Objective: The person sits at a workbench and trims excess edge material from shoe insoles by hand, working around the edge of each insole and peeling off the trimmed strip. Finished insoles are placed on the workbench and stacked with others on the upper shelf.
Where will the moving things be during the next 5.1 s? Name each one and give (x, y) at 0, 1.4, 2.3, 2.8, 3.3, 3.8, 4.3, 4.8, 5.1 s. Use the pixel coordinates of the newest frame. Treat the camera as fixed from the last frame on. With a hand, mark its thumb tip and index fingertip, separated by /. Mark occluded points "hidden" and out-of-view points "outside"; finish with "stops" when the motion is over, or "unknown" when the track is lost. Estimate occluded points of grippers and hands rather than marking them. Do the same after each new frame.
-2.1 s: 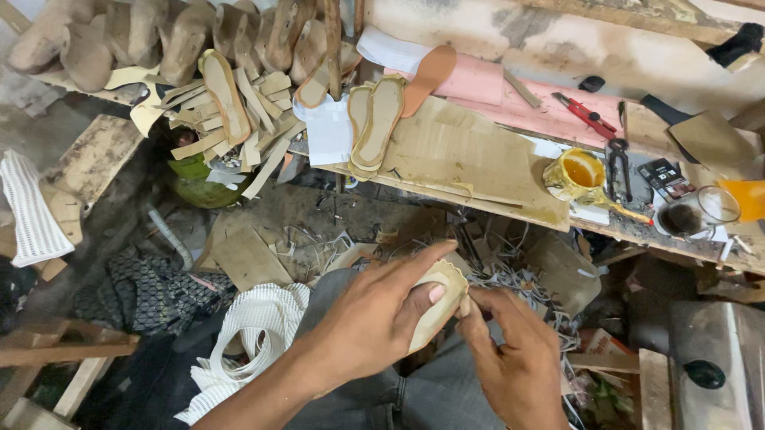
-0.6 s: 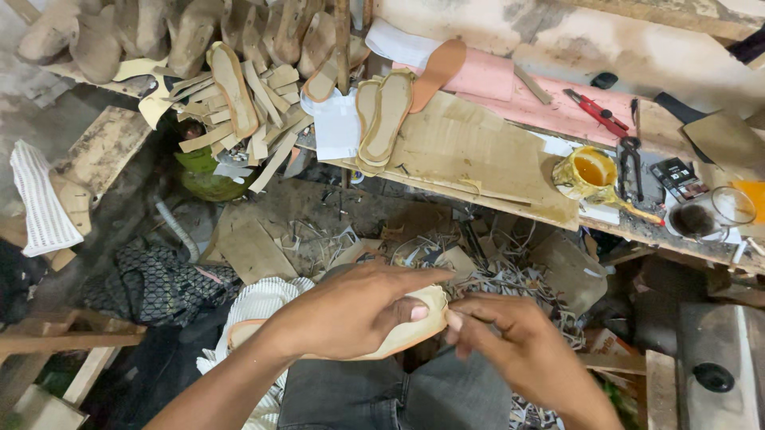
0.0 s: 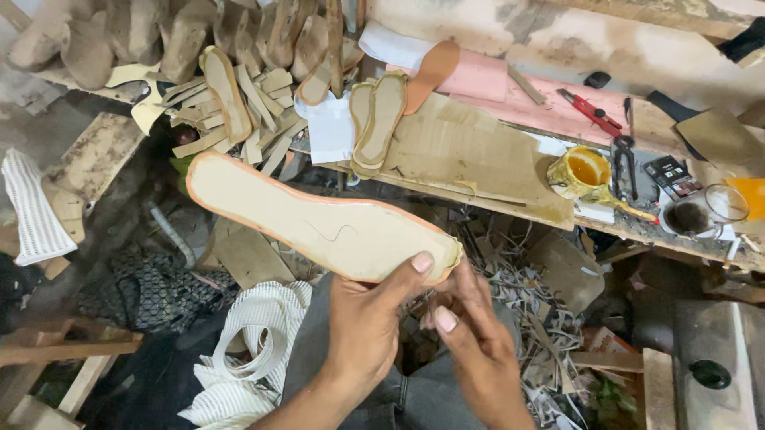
orange-backed insole with pen mark: (323, 223) (379, 202) (342, 245) (344, 231) (442, 318) (390, 288) hidden hidden hidden
left hand: (420, 263)/(420, 247) (439, 303)/(441, 286) (439, 291)/(448, 285) (449, 295)/(456, 293) (394, 272)/(412, 222) (327, 202)/(381, 208) (296, 215)/(323, 218) (318, 227)/(338, 228) (294, 250)/(311, 249)
right hand: (444, 315)/(456, 260) (476, 294)/(456, 300) (478, 307)/(457, 293) (478, 311)/(461, 308) (509, 312)/(457, 299) (459, 359)/(448, 330) outside outside (413, 204)/(421, 174)

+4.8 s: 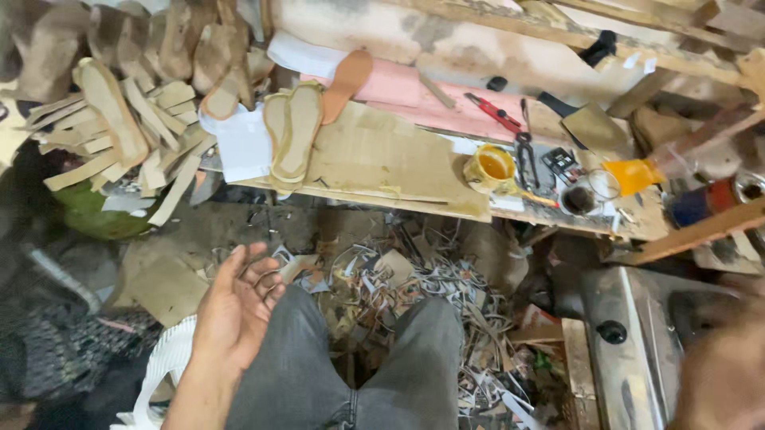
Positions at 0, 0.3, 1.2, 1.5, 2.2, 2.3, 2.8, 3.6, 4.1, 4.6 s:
orange-backed beige insole: (298, 134) (298, 134) (347, 169) (420, 197) (467, 239) (442, 252) (349, 296) (347, 286) (333, 305) (319, 318)
orange-backed beige insole: (276, 131) (276, 131) (320, 182) (385, 209) (310, 142) stops
left hand: (236, 254)/(260, 252) (211, 283)/(232, 278) (340, 199)/(353, 196) (361, 222)/(375, 225) (302, 143)/(276, 134) (325, 176)/(321, 163) (346, 263)/(356, 261) (358, 288)/(348, 279) (350, 258)/(357, 240) (355, 270)/(361, 246)
right hand: (641, 254)/(672, 226) (339, 217)/(344, 184) (380, 202)/(381, 184) (426, 248)/(427, 227) (476, 307)/(474, 282) (463, 311)/(456, 286) (406, 288)/(397, 269) (395, 269)/(383, 270) (404, 259)/(400, 231) (391, 291)/(392, 263)

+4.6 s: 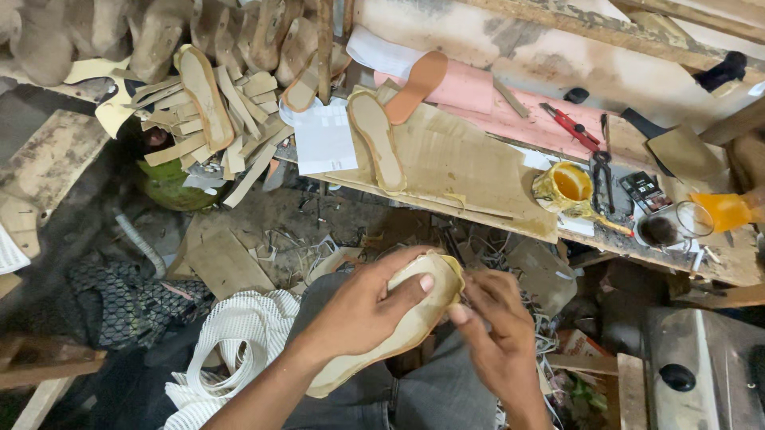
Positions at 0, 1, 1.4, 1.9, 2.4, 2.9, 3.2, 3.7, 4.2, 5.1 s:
orange-backed beige insole: (394, 325) (411, 323) (414, 322) (383, 338) (431, 298) (400, 311) (424, 308) (421, 310) (416, 307) (433, 310)
left hand: (433, 282)/(437, 257) (439, 270)/(438, 249) (441, 279)/(434, 253) (434, 276)/(431, 256) (444, 288)/(457, 260) (432, 295)/(448, 268) (430, 292)/(438, 269) (438, 287)/(439, 264) (442, 286)/(443, 257) (457, 294)/(456, 262)
right hand: (461, 306)/(462, 277) (470, 301)/(457, 275) (472, 295)/(461, 283) (474, 290)/(451, 287) (487, 294)/(454, 287) (450, 309)/(438, 307) (468, 306)/(445, 301) (469, 313)/(447, 300) (467, 308)/(451, 293) (477, 301)/(477, 287)

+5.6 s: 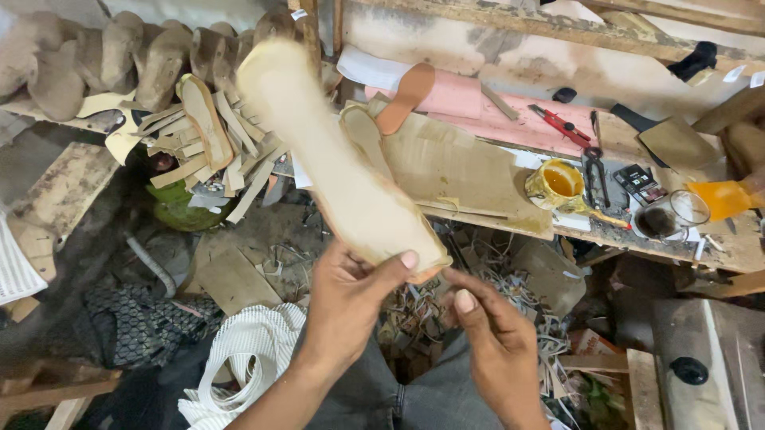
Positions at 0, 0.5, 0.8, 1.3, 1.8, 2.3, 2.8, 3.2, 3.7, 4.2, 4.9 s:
orange-backed beige insole: (341, 167) (346, 227) (361, 202) (370, 224) (372, 215) (374, 203) (386, 206) (386, 215) (409, 236) (418, 297) (408, 331)
left hand: (402, 251)/(391, 226) (429, 277)/(420, 254) (419, 270)/(414, 244) (425, 290)/(422, 271) (426, 296)/(419, 266) (427, 295)/(424, 269) (425, 294)/(420, 266) (425, 292)/(420, 270) (439, 327)/(444, 293) (426, 278)/(442, 284) (416, 267)/(448, 266)
right hand: (464, 301)/(456, 276) (443, 314)/(471, 263) (480, 311)/(489, 272) (468, 314)/(449, 304) (471, 316)/(448, 311) (477, 315)/(453, 309) (464, 321)/(449, 295) (450, 316)/(453, 277) (467, 300)/(451, 296) (454, 319)/(432, 310) (435, 303)/(420, 310)

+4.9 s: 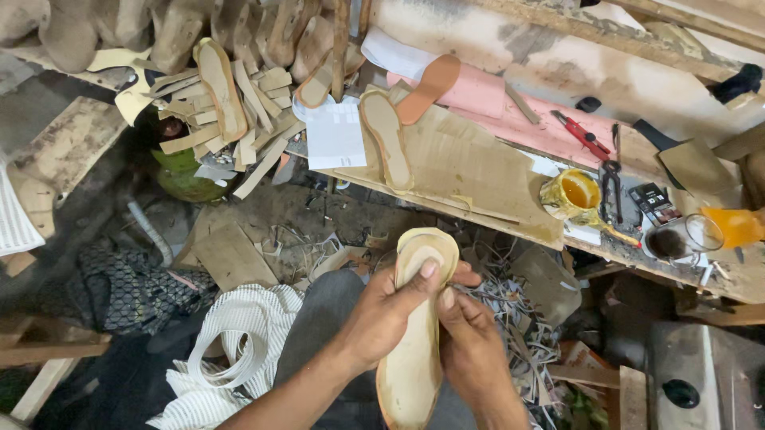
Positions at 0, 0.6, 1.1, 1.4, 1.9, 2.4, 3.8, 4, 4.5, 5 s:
orange-backed beige insole: (414, 328) (406, 320) (395, 325) (427, 300) (444, 299) (428, 298) (399, 229) (387, 326) (427, 307) (293, 240)
left hand: (432, 266)/(463, 267) (413, 244)/(442, 247) (396, 246)/(431, 238) (400, 236)/(458, 231) (454, 293)/(448, 280) (455, 303)/(445, 284) (438, 305)/(443, 298) (432, 301)/(441, 278) (417, 248)/(413, 228) (370, 248)/(366, 235)
right hand: (441, 302)/(424, 308) (435, 321)/(409, 326) (439, 351)/(405, 348) (430, 314)/(418, 310) (494, 300)/(478, 288) (487, 296)/(475, 290) (485, 305)/(467, 303) (481, 286)/(457, 278) (465, 300)/(477, 261) (577, 186)/(580, 193)

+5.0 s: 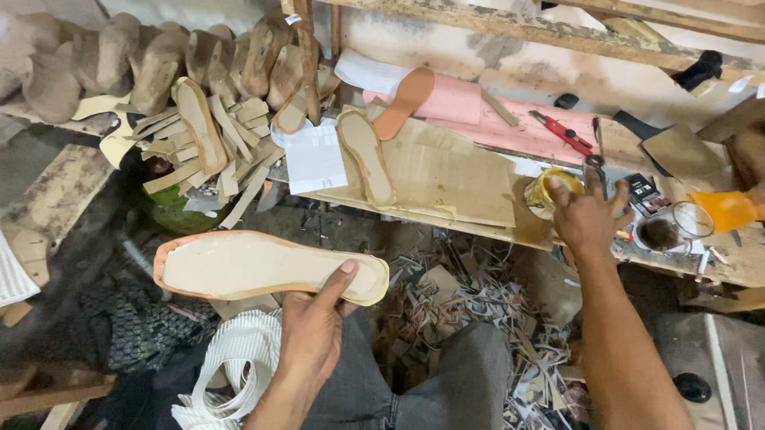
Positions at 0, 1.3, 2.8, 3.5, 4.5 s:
orange-backed beige insole: (273, 268) (322, 270) (321, 261) (398, 283) (463, 172)
left hand: (349, 268)/(346, 255) (391, 269)/(377, 241) (404, 286)/(406, 263) (405, 349)/(391, 286) (271, 171)/(270, 162)
right hand: (559, 184)/(564, 190) (467, 313)/(446, 277) (453, 322)/(452, 278) (405, 322)/(455, 255) unknown

